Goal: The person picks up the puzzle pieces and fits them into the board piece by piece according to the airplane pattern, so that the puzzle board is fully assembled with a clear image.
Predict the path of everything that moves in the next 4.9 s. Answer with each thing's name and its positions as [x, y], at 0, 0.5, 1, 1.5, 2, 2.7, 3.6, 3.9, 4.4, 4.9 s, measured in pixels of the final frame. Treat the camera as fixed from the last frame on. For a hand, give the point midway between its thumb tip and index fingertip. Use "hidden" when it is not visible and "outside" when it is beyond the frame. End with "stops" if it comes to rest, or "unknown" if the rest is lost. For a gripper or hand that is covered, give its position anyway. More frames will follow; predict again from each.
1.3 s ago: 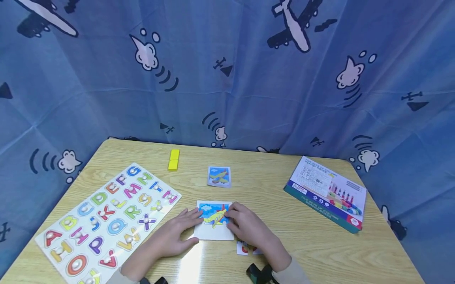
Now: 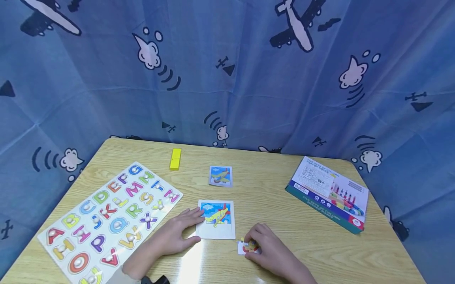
white jigsaw piece with red and yellow propeller detail: [244, 247] [241, 247] [223, 236] [203, 230] stops
right hand: [253, 249] [250, 247] [232, 236] [215, 229] [214, 228] [214, 230] [224, 227] [241, 230] [264, 241] [267, 247]

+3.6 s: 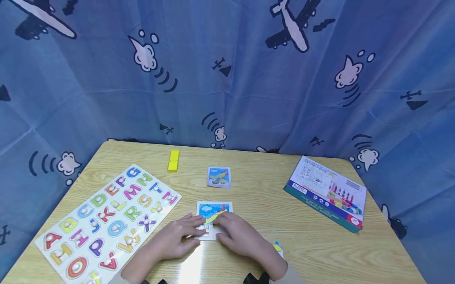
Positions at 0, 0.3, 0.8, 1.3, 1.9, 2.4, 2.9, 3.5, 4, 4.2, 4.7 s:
jigsaw piece with yellow fuselage and wheel: [261, 246] [261, 246] [261, 246] [258, 246] [244, 236] [221, 233] [213, 231] stops
right hand: [223, 229] [240, 231] [263, 241] [266, 247] [252, 237] [232, 233] [223, 229] stops

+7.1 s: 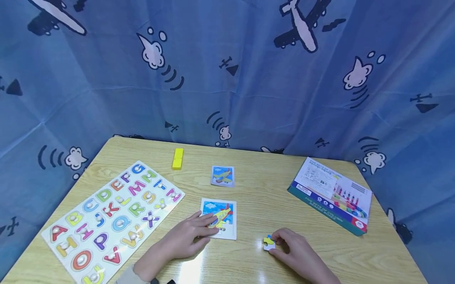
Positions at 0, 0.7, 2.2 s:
blue and white jigsaw piece with yellow wing: [269, 242] [241, 230] [229, 231]
right hand: [276, 245] [248, 229] [235, 230]

